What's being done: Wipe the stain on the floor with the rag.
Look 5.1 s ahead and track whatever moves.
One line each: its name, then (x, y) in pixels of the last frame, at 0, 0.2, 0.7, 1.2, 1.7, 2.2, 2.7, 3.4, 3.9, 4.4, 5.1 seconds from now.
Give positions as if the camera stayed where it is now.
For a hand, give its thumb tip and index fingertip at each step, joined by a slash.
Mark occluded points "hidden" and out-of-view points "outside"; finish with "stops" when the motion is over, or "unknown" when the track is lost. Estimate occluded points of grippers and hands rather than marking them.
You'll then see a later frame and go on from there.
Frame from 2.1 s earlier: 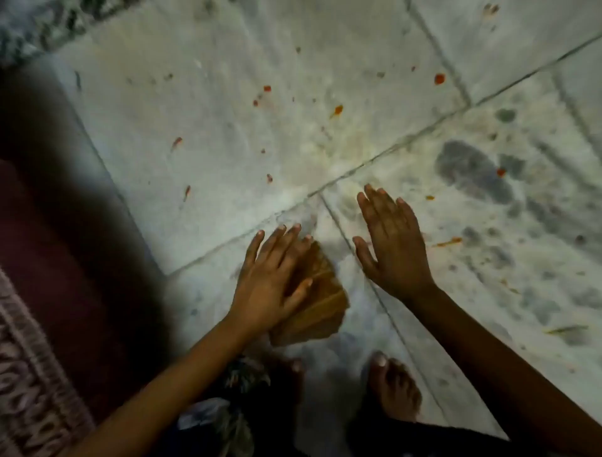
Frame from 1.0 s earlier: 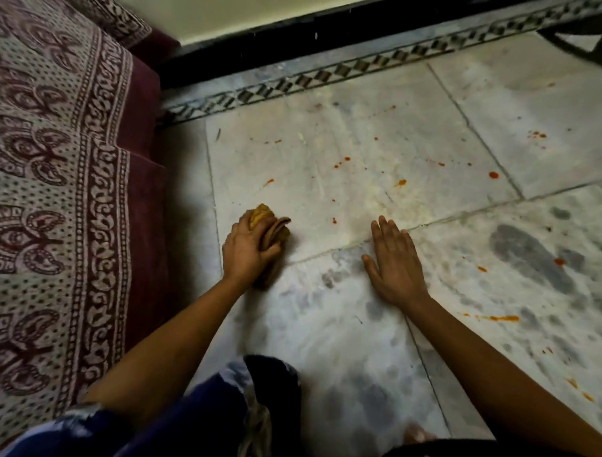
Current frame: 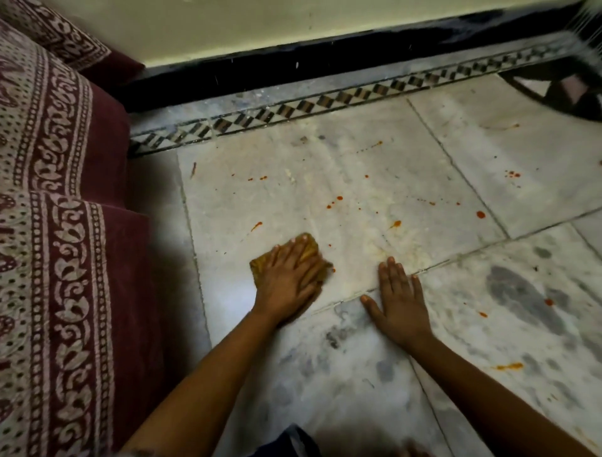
mustard-brown rag: (290, 267) (281, 287) (314, 269) (299, 263) (264, 258) (242, 271) (258, 247) (211, 190) (228, 199) (207, 168) (290, 145)
left hand: (316, 280)/(315, 256) (301, 291)/(305, 264) (329, 280)/(335, 255) (317, 278)/(322, 250) (285, 268)/(287, 244) (262, 287)/(262, 253) (279, 262)/(277, 231) (233, 188)/(219, 170) (245, 213)/(244, 191) (227, 170)/(215, 155) (311, 152)/(305, 137)
right hand: (364, 293)/(385, 261) (367, 289)/(385, 261) (368, 288)/(384, 262) (368, 289)/(385, 261) (345, 265)/(357, 239) (347, 271)/(359, 241) (346, 271)/(358, 241) (323, 260)/(321, 231) stops

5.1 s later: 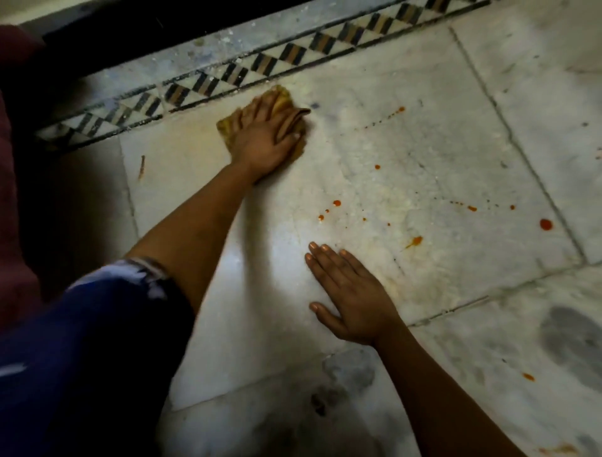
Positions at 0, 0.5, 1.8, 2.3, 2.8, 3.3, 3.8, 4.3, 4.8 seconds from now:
mustard-brown rag: (263, 128) (293, 154) (369, 206) (365, 220) (421, 227) (445, 213) (497, 198) (508, 192) (468, 224)
left hand: (297, 134)/(291, 106) (332, 161)/(320, 130) (402, 231)/(402, 193) (402, 243)/(398, 202) (446, 257)/(456, 220) (469, 244)/(482, 202) (528, 231)/(530, 188) (546, 220)/(557, 184) (503, 261)/(505, 214)
right hand: (311, 297)/(310, 252) (424, 288)/(451, 252) (443, 285)/(476, 253) (514, 292)/(560, 263) (513, 285)/(555, 260) (515, 283)/(559, 260) (516, 283)/(569, 267) (515, 283)/(566, 267) (513, 284)/(559, 266)

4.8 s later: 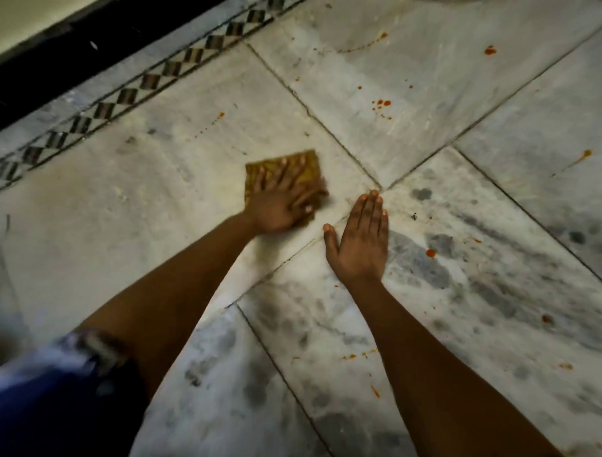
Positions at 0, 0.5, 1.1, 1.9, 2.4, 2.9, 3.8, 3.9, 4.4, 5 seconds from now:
mustard-brown rag: (284, 187) (217, 191) (161, 157) (226, 77) (201, 94) (160, 139) (202, 189) (221, 173) (281, 140) (294, 60)
left hand: (316, 207)/(315, 171) (243, 211)/(235, 164) (188, 169)/(176, 138) (255, 79)/(246, 58) (236, 101)/(220, 76) (195, 149)/(176, 124) (218, 179)/(199, 136) (238, 161)/(219, 112) (301, 136)/(294, 81) (323, 71)/(318, 38)
right hand: (329, 222)/(366, 198) (277, 193)/(305, 160) (268, 200)/(307, 167) (266, 196)/(308, 171) (267, 194)/(308, 170) (266, 197)/(308, 173) (306, 187)/(333, 149) (330, 188)/(355, 147) (392, 174)/(416, 137) (394, 126)/(426, 102)

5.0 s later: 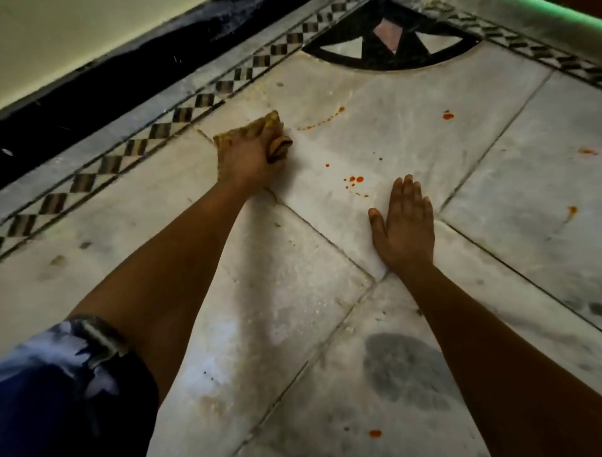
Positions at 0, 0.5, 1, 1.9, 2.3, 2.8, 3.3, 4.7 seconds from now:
mustard-brown rag: (251, 146) (248, 117) (249, 115) (292, 118) (321, 114) (322, 118) (305, 150) (373, 164)
left hand: (286, 155)/(275, 121) (276, 117)/(257, 96) (273, 112)/(259, 93) (314, 115)/(314, 96) (342, 119)/(347, 102) (341, 117)/(348, 104) (334, 155)/(331, 131) (407, 163)/(400, 133)
right hand: (375, 208)/(402, 176) (373, 200)/(404, 178) (374, 200)/(406, 178) (373, 201)/(404, 180) (373, 201)/(404, 179) (373, 202)/(404, 180) (372, 202)/(402, 180) (413, 194)/(445, 175)

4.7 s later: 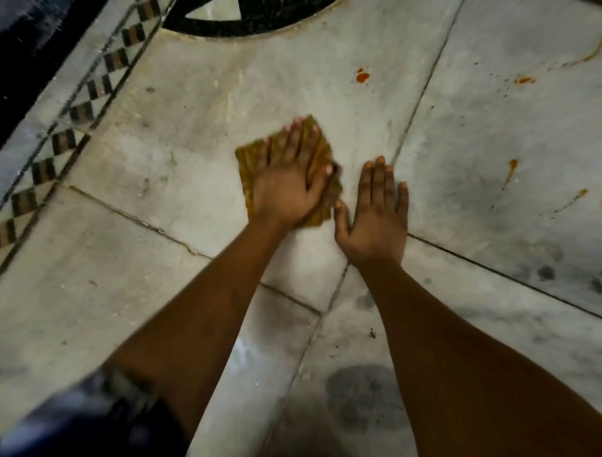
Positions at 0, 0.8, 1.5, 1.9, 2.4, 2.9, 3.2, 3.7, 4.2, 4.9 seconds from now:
mustard-brown rag: (288, 173) (263, 204) (357, 79) (354, 70) (379, 27) (376, 64) (347, 61) (315, 104) (279, 203) (405, 370)
left hand: (324, 164)/(308, 124) (301, 202)/(290, 161) (402, 79)/(383, 33) (394, 61)/(380, 29) (416, 11)/outside (422, 64)/(408, 28) (388, 58)/(384, 29) (352, 98)/(348, 68) (312, 193)/(302, 158) (421, 315)/(429, 308)
right hand: (340, 200)/(371, 163) (372, 181)/(403, 139) (368, 179)/(398, 142) (368, 179)/(399, 141) (367, 178)/(397, 143) (369, 179)/(398, 144) (368, 181)/(397, 141) (370, 182)/(401, 138) (368, 178)/(400, 138) (541, 452)/(514, 351)

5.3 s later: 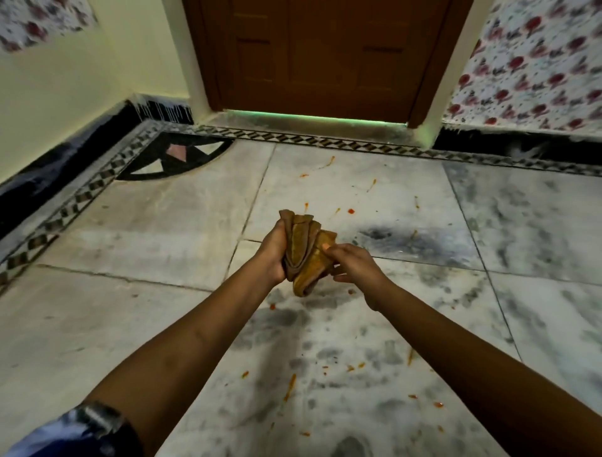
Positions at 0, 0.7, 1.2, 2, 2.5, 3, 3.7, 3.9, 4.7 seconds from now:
mustard-brown rag: (305, 252) (314, 279) (321, 285) (324, 279) (309, 263) (315, 274) (297, 267) (279, 207) (282, 231)
left hand: (302, 217)/(314, 232) (329, 278)/(312, 265) (292, 267)/(299, 266) (358, 253)/(365, 253) (298, 238)/(301, 230) (297, 257)/(291, 243) (298, 256)/(289, 244) (282, 211)/(272, 206) (300, 227)/(289, 209)
right hand: (323, 244)/(321, 251) (331, 266)/(333, 270) (352, 256)/(350, 259) (329, 262)/(299, 260) (354, 243)/(307, 246) (333, 263)/(308, 258) (347, 268)/(340, 266) (363, 257)/(360, 254) (347, 237)/(367, 225)

